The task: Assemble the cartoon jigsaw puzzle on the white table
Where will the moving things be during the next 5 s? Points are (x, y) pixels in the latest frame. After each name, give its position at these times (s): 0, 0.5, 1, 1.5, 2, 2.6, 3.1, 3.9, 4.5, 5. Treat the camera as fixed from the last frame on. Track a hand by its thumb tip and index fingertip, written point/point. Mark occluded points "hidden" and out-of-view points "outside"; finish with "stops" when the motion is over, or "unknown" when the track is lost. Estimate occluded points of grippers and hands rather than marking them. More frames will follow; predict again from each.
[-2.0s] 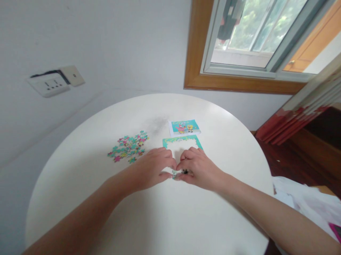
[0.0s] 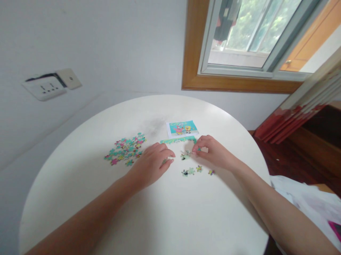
green patterned puzzle piece: (170, 159) (171, 159) (178, 156) (177, 156) (176, 160) (177, 159) (178, 166) stops
green and black puzzle piece: (185, 173) (185, 173) (185, 173) (185, 173) (185, 173) (185, 173) (185, 173) (184, 172) (182, 166) (182, 165)
left hand: (171, 160)/(174, 159) (171, 160)/(174, 160) (175, 157)/(177, 160) (173, 155)/(174, 158) (172, 159)/(174, 161) (172, 159)/(173, 160) (174, 163)/(173, 165) (173, 163)/(170, 165) (174, 170)/(174, 165) (174, 169)/(174, 164)
right hand: (195, 152)/(193, 155) (196, 153)/(194, 155) (185, 158)/(183, 161) (189, 153)/(184, 156) (201, 142)/(197, 144) (200, 150)/(193, 151) (197, 165)/(192, 168) (187, 174)/(185, 170) (187, 168)/(183, 165) (187, 167)/(183, 165)

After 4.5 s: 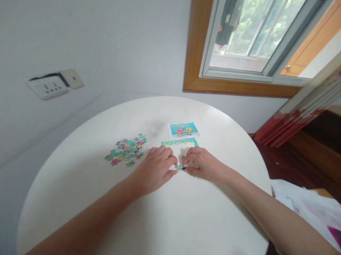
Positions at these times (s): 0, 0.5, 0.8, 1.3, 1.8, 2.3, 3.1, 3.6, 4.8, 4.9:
green patterned puzzle piece: (178, 168) (178, 167) (178, 167) (177, 166) (177, 166) (177, 166) (175, 164) (174, 162) (174, 160) (174, 160)
green and black puzzle piece: (183, 168) (182, 167) (182, 167) (182, 167) (182, 167) (181, 167) (180, 164) (178, 163) (179, 160) (179, 159)
left hand: (175, 171)/(175, 166) (175, 170)/(175, 166) (175, 170)/(175, 166) (175, 169)/(176, 163) (177, 169)/(177, 164) (178, 170)/(176, 165) (176, 167)/(175, 164) (177, 167)/(175, 162) (175, 161)/(174, 159) (175, 161)/(174, 159)
right hand: (188, 169)/(183, 167) (187, 168)/(183, 167) (186, 169)/(183, 168) (202, 149)/(196, 151) (189, 169)/(187, 168) (186, 167)/(184, 168) (187, 163)/(185, 164) (191, 161)/(185, 157) (187, 161)/(183, 158) (187, 161)/(183, 158)

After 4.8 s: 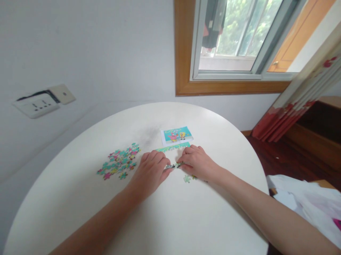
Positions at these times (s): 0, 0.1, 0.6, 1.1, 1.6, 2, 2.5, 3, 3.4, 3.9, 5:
left hand: (169, 169)/(169, 167) (170, 168)/(169, 166) (171, 170)/(170, 166) (167, 169)/(169, 166) (167, 171)/(169, 168) (167, 171)/(169, 168) (165, 169)/(167, 167) (168, 170)/(169, 167) (157, 158)/(162, 153) (156, 157)/(160, 149) (156, 158)/(159, 149)
right hand: (182, 167)/(178, 165) (182, 167)/(178, 164) (181, 167)/(177, 165) (182, 169)/(177, 165) (180, 169)/(177, 171) (180, 169)/(176, 170) (186, 163)/(179, 164) (194, 152)/(187, 151) (199, 145)/(192, 145) (199, 148)/(192, 146) (198, 150)/(191, 148)

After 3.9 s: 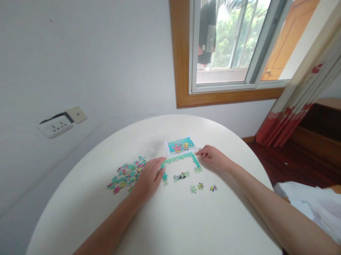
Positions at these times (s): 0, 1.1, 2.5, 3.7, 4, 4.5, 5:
right hand: (204, 157)/(196, 156) (202, 160)/(195, 158) (200, 171)/(194, 167) (197, 185)/(192, 191) (195, 184)/(191, 188) (195, 187)/(188, 187) (195, 182)/(190, 188)

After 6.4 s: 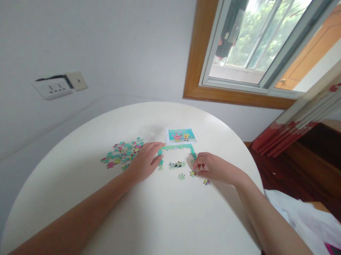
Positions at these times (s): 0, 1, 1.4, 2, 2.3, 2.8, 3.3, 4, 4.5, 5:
pale green puzzle piece: (182, 176) (182, 176) (183, 176) (178, 165) (184, 159) (185, 156) (186, 157) (182, 164) (182, 164) (181, 161)
left hand: (161, 155)/(166, 146) (161, 156)/(166, 146) (161, 155)/(167, 146) (174, 168)/(175, 171) (168, 161)/(169, 165) (164, 162)/(164, 165) stops
right hand: (200, 173)/(195, 173) (186, 178)/(184, 179) (188, 177)/(185, 178) (182, 168)/(178, 169) (189, 160)/(180, 161) (194, 157)/(185, 158) (194, 158)/(185, 158) (187, 164)/(179, 164) (185, 169)/(179, 163) (186, 164)/(180, 161)

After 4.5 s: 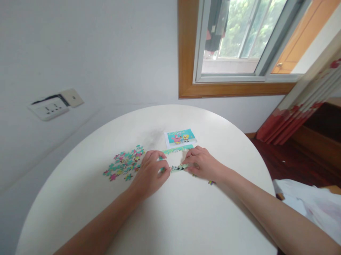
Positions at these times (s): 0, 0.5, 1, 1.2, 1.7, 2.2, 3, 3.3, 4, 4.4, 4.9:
pale green puzzle piece: (185, 166) (184, 163) (188, 155) (182, 164) (177, 166) (177, 166) (172, 165) (170, 165) (172, 168) (173, 168) (173, 170)
left hand: (167, 167)/(167, 171) (167, 165)/(167, 170) (167, 163)/(168, 167) (169, 165)/(170, 170) (171, 166)/(173, 169) (172, 168)/(174, 165) (170, 166)/(171, 162) (167, 166)/(168, 162) (170, 170)/(171, 166) (171, 170)/(172, 167) (172, 172)/(173, 169)
right hand: (188, 170)/(182, 166) (188, 166)/(182, 163) (193, 155)/(187, 157) (186, 163)/(181, 164) (183, 167)/(179, 168) (182, 166)/(180, 168) (194, 159)/(189, 161) (203, 165)/(198, 167) (220, 185)/(212, 180) (218, 183)/(214, 183) (213, 185)/(209, 184)

